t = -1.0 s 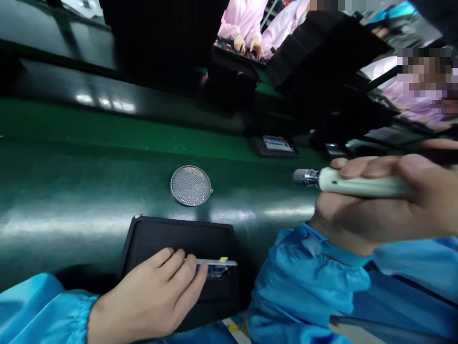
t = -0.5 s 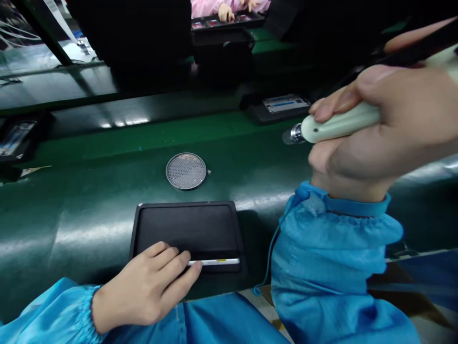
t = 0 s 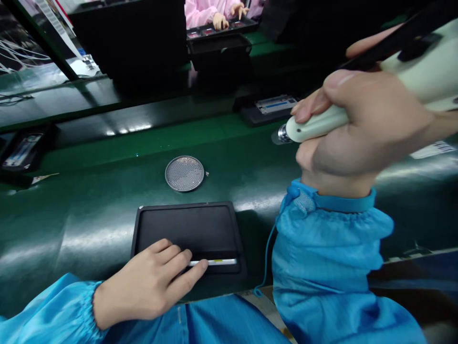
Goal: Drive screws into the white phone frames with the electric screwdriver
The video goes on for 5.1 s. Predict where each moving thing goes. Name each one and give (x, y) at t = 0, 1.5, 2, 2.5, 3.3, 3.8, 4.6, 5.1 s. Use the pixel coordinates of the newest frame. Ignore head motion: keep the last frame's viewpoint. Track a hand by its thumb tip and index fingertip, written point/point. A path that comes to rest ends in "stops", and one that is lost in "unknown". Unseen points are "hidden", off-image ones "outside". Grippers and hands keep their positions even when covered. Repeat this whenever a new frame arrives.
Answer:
white electric screwdriver: hidden hidden hidden hidden (305, 95) (322, 88) (355, 75) (235, 127)
black tray: (186, 241) (196, 242) (183, 210) (172, 183) (145, 137) (140, 139) stops
white phone frame: (199, 262) (196, 244) (182, 206) (171, 177) (147, 131) (141, 134) stops
black tray: (272, 109) (272, 109) (272, 109) (272, 109) (272, 109) (242, 113) (187, 228) (185, 238)
white phone frame: (276, 104) (276, 104) (276, 104) (276, 104) (276, 104) (247, 106) (185, 232) (179, 235)
left hand: (186, 275)/(204, 260) (175, 216)/(174, 215) (169, 237)/(172, 223) (132, 164)/(138, 161) (187, 132)/(184, 126) (223, 139)/(220, 131) (123, 269)/(131, 264) (188, 274)/(186, 238)

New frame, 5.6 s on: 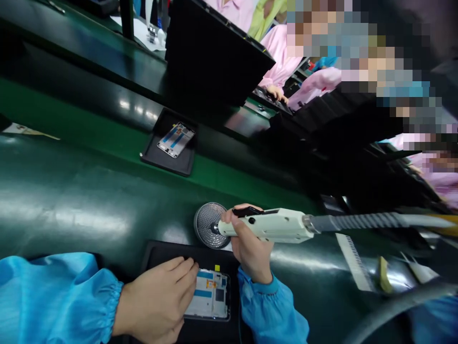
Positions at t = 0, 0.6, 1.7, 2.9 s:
white electric screwdriver: (268, 226) (266, 228) (292, 291) (277, 298)
right hand: (232, 214)/(237, 209) (229, 215)/(236, 212) (240, 269)/(243, 255) (228, 272)/(229, 262)

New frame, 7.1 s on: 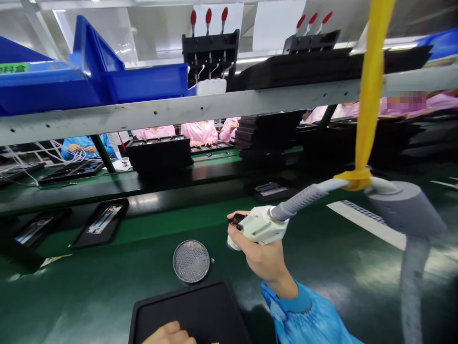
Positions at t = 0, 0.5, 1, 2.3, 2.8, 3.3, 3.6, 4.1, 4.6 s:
white electric screwdriver: (256, 227) (256, 225) (261, 220) (269, 209) (263, 205) (246, 210) (228, 224) (218, 227) (217, 228)
black tray: (188, 320) (188, 320) (192, 300) (167, 214) (169, 210) (154, 215) stops
white phone frame: hidden hidden hidden (164, 210) (166, 207) (152, 213) stops
right hand: (229, 224)/(232, 217) (231, 224)/(233, 216) (235, 217)/(239, 210) (249, 206)/(254, 203) (243, 206)/(243, 203) (225, 214)/(230, 208) (209, 229)/(215, 221) (201, 233)/(205, 227) (200, 235)/(204, 230)

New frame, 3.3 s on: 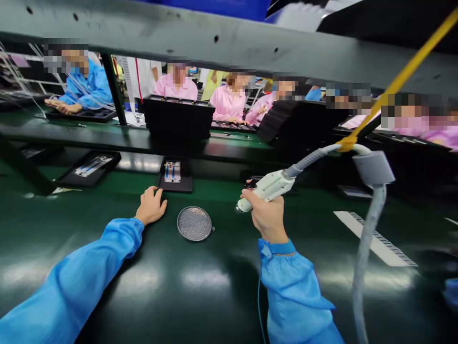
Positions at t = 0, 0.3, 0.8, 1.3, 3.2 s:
white electric screwdriver: (266, 189) (243, 198) (231, 198) (231, 199) (281, 188)
black tray: (255, 183) (255, 183) (255, 183) (255, 183) (236, 179)
white phone frame: (265, 179) (265, 179) (265, 179) (265, 179) (233, 177)
left hand: (165, 199)/(162, 190) (166, 200)/(163, 191) (164, 202)/(163, 204) (165, 202)/(163, 205) (233, 191)/(231, 185)
right hand: (242, 188)/(247, 184) (222, 198)/(228, 192) (211, 200)/(216, 196) (210, 201)/(215, 198) (271, 195)/(267, 188)

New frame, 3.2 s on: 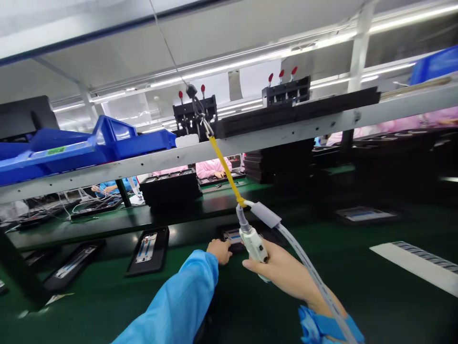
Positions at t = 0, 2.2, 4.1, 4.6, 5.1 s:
white electric screwdriver: (254, 248) (223, 262) (188, 337) hidden hidden
black tray: (235, 239) outside stops
white phone frame: (235, 236) hidden outside stops
right hand: (245, 259)/(243, 250) (200, 264)/(213, 255) outside unknown

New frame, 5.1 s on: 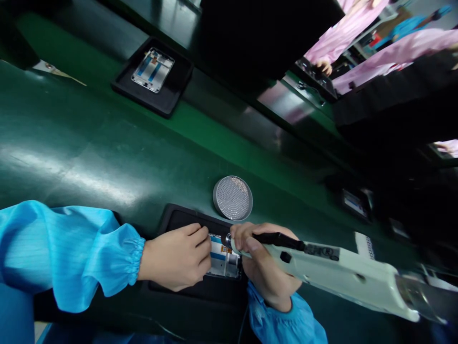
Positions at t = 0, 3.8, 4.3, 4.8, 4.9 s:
white phone frame: (213, 256) hidden hidden (223, 286) (223, 283)

